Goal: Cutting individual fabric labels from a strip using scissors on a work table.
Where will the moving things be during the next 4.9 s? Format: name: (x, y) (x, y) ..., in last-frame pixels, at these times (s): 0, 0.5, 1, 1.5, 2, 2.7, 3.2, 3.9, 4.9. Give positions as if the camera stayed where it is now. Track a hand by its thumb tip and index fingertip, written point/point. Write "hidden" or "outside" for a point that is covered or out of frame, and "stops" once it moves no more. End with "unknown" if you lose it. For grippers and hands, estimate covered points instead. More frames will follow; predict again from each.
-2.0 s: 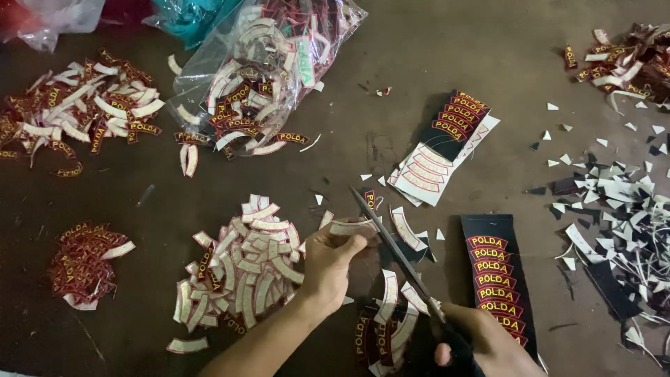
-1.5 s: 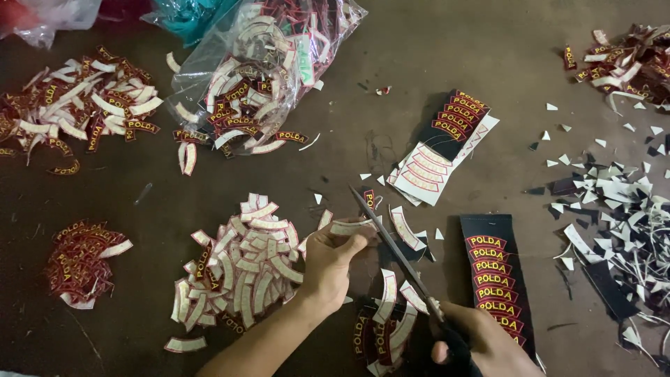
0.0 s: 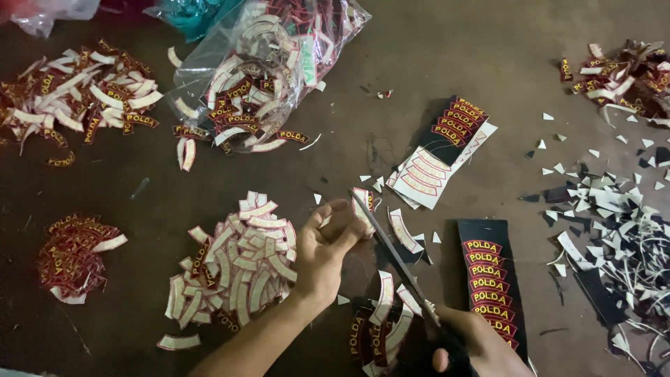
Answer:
black-handled scissors: (415, 288) (415, 285) (414, 285) (414, 285) (415, 287) (420, 284) (424, 281) (425, 277) (426, 276)
curved POLDA fabric label: (361, 212) (362, 211) (361, 211) (359, 212) (365, 219) (375, 221) (377, 223) (385, 237) (391, 248)
left hand: (359, 226)/(347, 204) (362, 227)/(350, 208) (362, 227)/(348, 211) (360, 228)/(346, 213) (367, 239)/(357, 221) (378, 239)/(375, 227) (383, 237)/(384, 227) (381, 235)/(392, 237) (384, 233)/(397, 238)
right hand: (430, 342)/(397, 325) (430, 341)/(434, 353) (429, 340)/(425, 352) (416, 336)/(405, 332) (420, 337)/(401, 325) (424, 335)/(419, 336) (419, 334)/(429, 336) (425, 332)/(426, 332) (422, 332)/(427, 331)

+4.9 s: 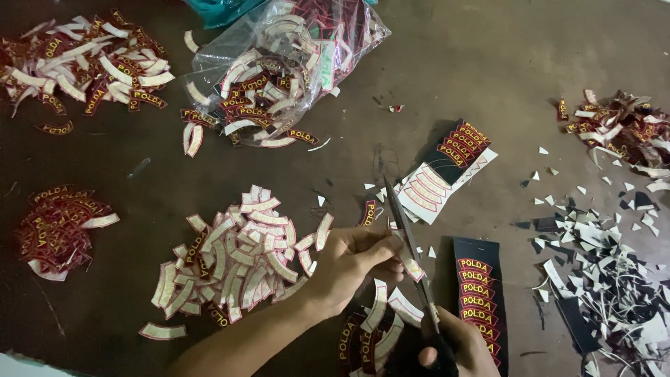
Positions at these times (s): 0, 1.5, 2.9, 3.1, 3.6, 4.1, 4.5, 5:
black-handled scissors: (425, 289) (443, 276) (430, 289) (431, 290) (431, 289) (430, 289) (430, 288) (444, 282)
curved POLDA fabric label: (407, 258) (304, 242) stops
curved POLDA fabric label: (370, 214) (372, 216) (396, 217) stops
left hand: (396, 243)/(407, 249) (372, 232)/(359, 218) (405, 224)/(406, 218) (403, 226)/(410, 221) (407, 224)/(412, 224) (407, 226)/(413, 223) (403, 227)/(411, 222) (395, 221)/(404, 214)
right hand: (420, 343)/(419, 343) (425, 313)/(421, 296) (424, 332)/(422, 337) (428, 331)/(420, 336) (436, 333)/(426, 342) (432, 332)/(424, 337) (423, 329)/(428, 340) (428, 322)/(418, 302)

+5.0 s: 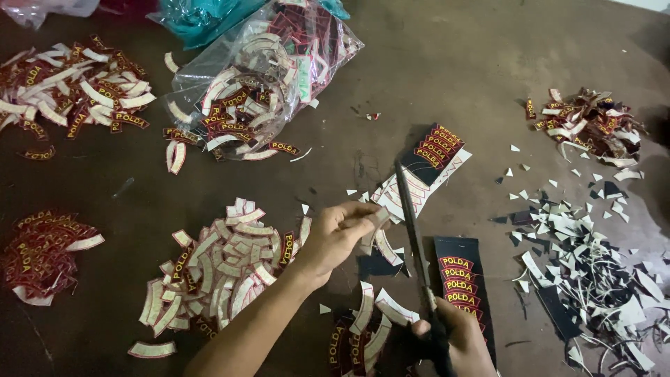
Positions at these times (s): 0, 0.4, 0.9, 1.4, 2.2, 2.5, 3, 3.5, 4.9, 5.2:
black-handled scissors: (425, 279) (431, 274) (413, 290) (413, 287) (414, 286) (419, 283) (413, 289) (411, 290) (416, 287) (418, 287)
curved POLDA fabric label: (376, 222) (365, 206) (361, 207) (365, 210) (365, 209) (366, 206) (366, 194) (378, 204) (387, 210) (392, 214)
left hand: (373, 223)/(382, 215) (364, 206)/(361, 201) (378, 215)/(378, 208) (383, 220)/(381, 212) (385, 220)/(384, 213) (380, 219)/(380, 216) (362, 212)/(364, 196) (376, 216)/(364, 188) (390, 229)/(381, 208) (391, 235)/(394, 221)
right hand: (411, 317)/(403, 300) (436, 320)/(415, 320) (417, 335)/(400, 328) (407, 330)/(405, 334) (407, 326)/(418, 338) (406, 322)/(402, 305) (420, 339)/(413, 341) (416, 339)/(410, 347) (405, 328)/(398, 328) (407, 328)/(404, 331)

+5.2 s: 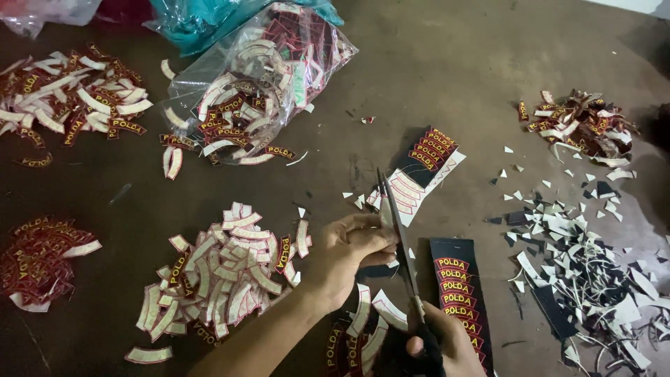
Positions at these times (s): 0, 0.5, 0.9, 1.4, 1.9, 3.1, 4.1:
black-handled scissors: (414, 288) (416, 288) (416, 289) (416, 289) (418, 288) (436, 267) (413, 288)
curved POLDA fabric label: (386, 216) (388, 220) (391, 232) (392, 235) (395, 239) hidden hidden
curved POLDA fabric label: (382, 251) (382, 251) (382, 251) (382, 251) (382, 251) (382, 251) (369, 212)
left hand: (386, 236)/(389, 223) (385, 232)/(387, 229) (383, 239)/(389, 231) (384, 236)/(391, 236) (387, 240)/(394, 238) (325, 237)/(308, 253) (365, 219)/(364, 210)
right hand: (403, 329)/(401, 332) (402, 326)/(390, 313) (407, 331)/(418, 340) (405, 328)/(397, 322) (409, 328)/(419, 337) (418, 305)/(416, 303) (415, 329)/(398, 324)

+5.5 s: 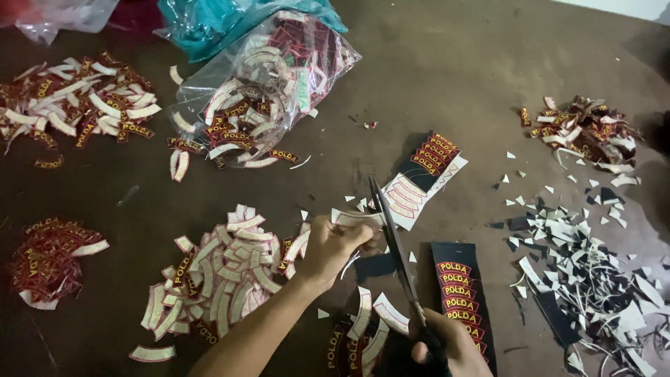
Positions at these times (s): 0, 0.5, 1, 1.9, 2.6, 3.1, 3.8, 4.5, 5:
curved POLDA fabric label: (356, 219) (358, 222) (356, 221) (372, 221) (370, 231) (369, 232) (371, 232) (370, 233) (362, 204)
left hand: (370, 230)/(378, 231) (374, 233)/(380, 242) (373, 232)/(375, 242) (368, 228)/(375, 224) (370, 232)/(374, 237) (374, 233)/(377, 240) (376, 234)/(383, 237) (376, 230)/(384, 240) (365, 219)/(367, 199)
right hand: (407, 335)/(402, 340) (412, 336)/(401, 338) (407, 333)/(407, 336) (415, 336)/(396, 328) (413, 339)/(408, 344) (414, 339)/(406, 342) (414, 340)/(408, 342) (403, 329)/(397, 322) (403, 335)/(401, 333)

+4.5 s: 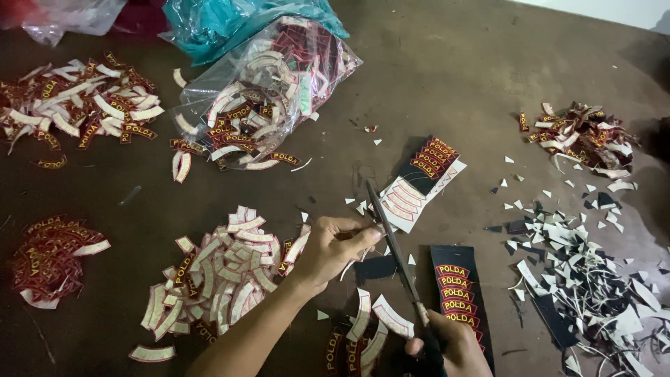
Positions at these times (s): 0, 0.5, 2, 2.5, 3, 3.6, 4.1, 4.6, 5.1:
curved POLDA fabric label: (372, 235) (363, 207) (377, 220) (375, 220) (376, 221) (375, 221) (376, 221) (386, 226) (381, 234)
left hand: (377, 232)/(385, 242) (367, 221)/(369, 201) (375, 233)/(352, 213) (374, 231)/(346, 216) (372, 233)/(345, 218) (373, 231)/(344, 219) (369, 233)/(344, 219) (377, 237)/(353, 228) (377, 234)/(382, 225)
right hand: (403, 330)/(397, 324) (403, 336)/(401, 335) (411, 342)/(399, 346) (412, 344)/(407, 351) (417, 344)/(401, 345) (411, 341)/(400, 340) (408, 339)/(407, 344) stops

